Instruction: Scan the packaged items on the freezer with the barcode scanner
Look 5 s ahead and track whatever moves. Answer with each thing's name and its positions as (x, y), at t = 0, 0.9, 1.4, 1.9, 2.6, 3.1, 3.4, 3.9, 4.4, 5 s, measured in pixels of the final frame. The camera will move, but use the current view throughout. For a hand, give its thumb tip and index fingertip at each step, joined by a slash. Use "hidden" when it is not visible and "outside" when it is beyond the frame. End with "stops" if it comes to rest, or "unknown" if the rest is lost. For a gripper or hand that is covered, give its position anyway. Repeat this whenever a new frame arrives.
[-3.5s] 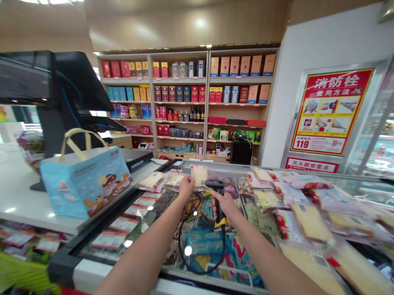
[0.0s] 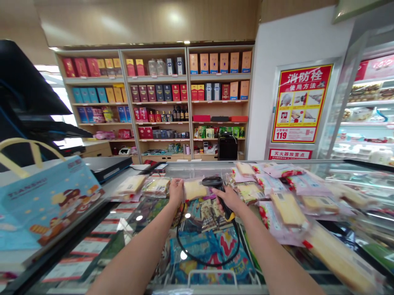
black and yellow barcode scanner: (217, 188) (204, 190) (169, 185) (182, 183) (234, 178) (236, 177) (232, 185) (229, 191) (228, 191) (205, 186)
clear packet of yellow cake: (195, 189) (184, 181) (170, 182) (153, 184) stops
clear packet of yellow cake: (249, 192) (249, 192) (249, 192) (249, 192) (249, 192) (220, 184) (205, 180) (204, 180) (204, 180) (181, 174)
left hand: (182, 180)/(182, 182) (169, 180)/(170, 181) unknown
right hand: (210, 190)/(216, 196) (198, 189)/(201, 197) (163, 184)/(167, 192) (174, 183)/(179, 191) (227, 180)/(232, 186) (228, 178)/(232, 183) (224, 185)/(229, 191) (221, 191)/(229, 198) (223, 193)/(227, 199) (198, 186)/(203, 195)

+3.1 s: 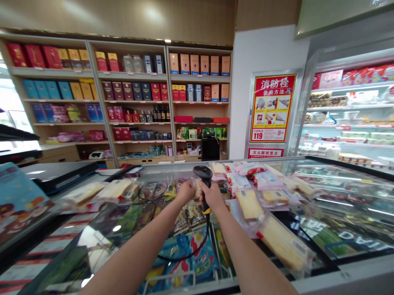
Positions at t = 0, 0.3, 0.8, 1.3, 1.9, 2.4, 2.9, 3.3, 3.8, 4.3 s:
black and yellow barcode scanner: (204, 179) (200, 187) (197, 193) (197, 194) (172, 190) (124, 193) (139, 189) (195, 186) (222, 178) (221, 179)
clear packet of yellow cake: (194, 187) (178, 183) (177, 183) (177, 184) (152, 179) (109, 183) (108, 183) (103, 184) stops
pink strawberry snack packet: (219, 175) (219, 175) (219, 175) (219, 175) (219, 175) (219, 175) (219, 175) (219, 175) (213, 175) (208, 175)
right hand: (196, 180)/(200, 186) (192, 187)/(197, 194) (189, 194)/(197, 201) (192, 196)/(196, 202) (165, 191)/(170, 199) (114, 194)/(120, 203) (131, 191)/(136, 199) (188, 187)/(193, 194) (214, 178)/(217, 184) (213, 179)/(216, 183)

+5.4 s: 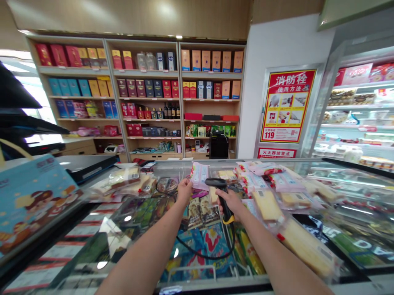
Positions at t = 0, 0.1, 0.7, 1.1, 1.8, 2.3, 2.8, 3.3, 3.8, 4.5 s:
black and yellow barcode scanner: (219, 189) (219, 189) (192, 192) (146, 205) (122, 217) (181, 193) (225, 184) (226, 183) (223, 187) (222, 189)
pink strawberry snack packet: (199, 175) (200, 175) (165, 184) (111, 205) (62, 234) (67, 233) stops
clear packet of yellow cake: (214, 195) (214, 195) (214, 195) (214, 195) (214, 195) (214, 195) (219, 190) (215, 190) (201, 187) (201, 188)
left hand: (193, 184)/(188, 187) (193, 184)/(188, 187) (161, 190)/(152, 196) (104, 211)/(95, 219) (50, 234)/(43, 240) (162, 200)/(160, 197) (219, 198)/(210, 194) (208, 188)/(203, 189) (189, 178)/(186, 180) (188, 179)/(186, 181)
right hand: (214, 189)/(218, 196) (213, 190)/(217, 196) (184, 193)/(190, 199) (134, 208)/(145, 212) (110, 222)/(122, 224) (173, 195)/(179, 203) (218, 183)/(224, 190) (220, 183)/(223, 188) (217, 188)/(222, 195) (215, 190)/(221, 198)

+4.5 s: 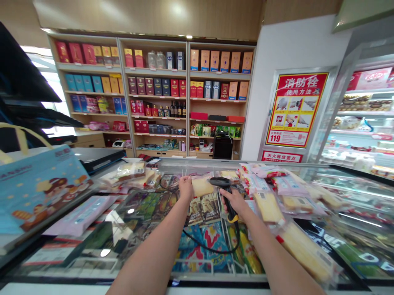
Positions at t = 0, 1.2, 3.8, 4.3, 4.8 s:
black and yellow barcode scanner: (223, 188) (118, 208) (226, 191) (210, 187) (154, 182)
clear packet of yellow cake: (203, 186) (86, 210) (88, 207) stops
clear packet of yellow cake: (230, 175) (230, 175) (206, 180) hidden hidden
left hand: (191, 177)/(189, 178) (65, 213)/(58, 214) (195, 180)/(192, 185) unknown
right hand: (217, 189)/(222, 197) (105, 214)/(121, 213) (222, 191)/(225, 197) (204, 188)/(209, 195) (143, 182)/(151, 190)

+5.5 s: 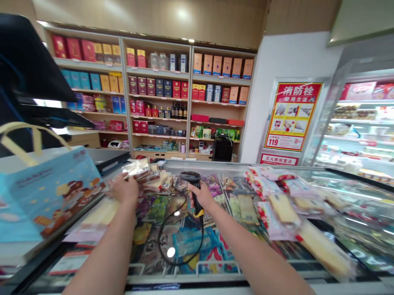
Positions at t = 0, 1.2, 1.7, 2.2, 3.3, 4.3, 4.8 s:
black and yellow barcode scanner: (193, 184) (278, 191) (274, 192) (230, 188) (236, 193) (213, 197) (172, 208)
clear packet of yellow cake: (137, 169) (116, 187) stops
clear packet of yellow cake: (283, 208) hidden (241, 189) (207, 186) (209, 186) (183, 187) (138, 211)
right hand: (185, 183)/(191, 192) (272, 191)/(269, 197) (268, 193)/(266, 199) (226, 192)/(231, 197) (231, 196)/(236, 201) (207, 199)/(212, 208) (164, 213)/(172, 215)

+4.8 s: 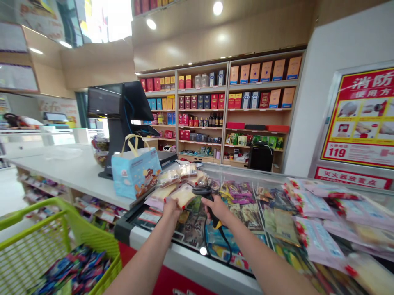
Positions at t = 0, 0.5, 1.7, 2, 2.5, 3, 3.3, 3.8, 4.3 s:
black and yellow barcode scanner: (205, 197) (219, 193) (301, 197) (276, 187) (267, 199) (266, 202) (266, 202) (257, 197) (210, 188)
pink strawberry snack packet: (320, 243) (320, 243) (282, 217) (243, 187) (241, 185) (242, 185) (242, 185) (239, 185) (193, 185)
left hand: (181, 198)/(177, 197) (173, 202)/(166, 198) (278, 203)/(276, 203) (235, 181)/(234, 183) (232, 180)/(231, 182) (234, 181)/(233, 183) (234, 181)/(233, 182) (230, 181)/(230, 182) (188, 178)/(188, 179)
right hand: (199, 199)/(205, 203) (212, 194)/(217, 199) (295, 196)/(295, 202) (270, 186)/(275, 193) (262, 199)/(268, 207) (259, 201)/(266, 212) (259, 202)/(266, 213) (252, 198)/(256, 206) (204, 187)/(208, 194)

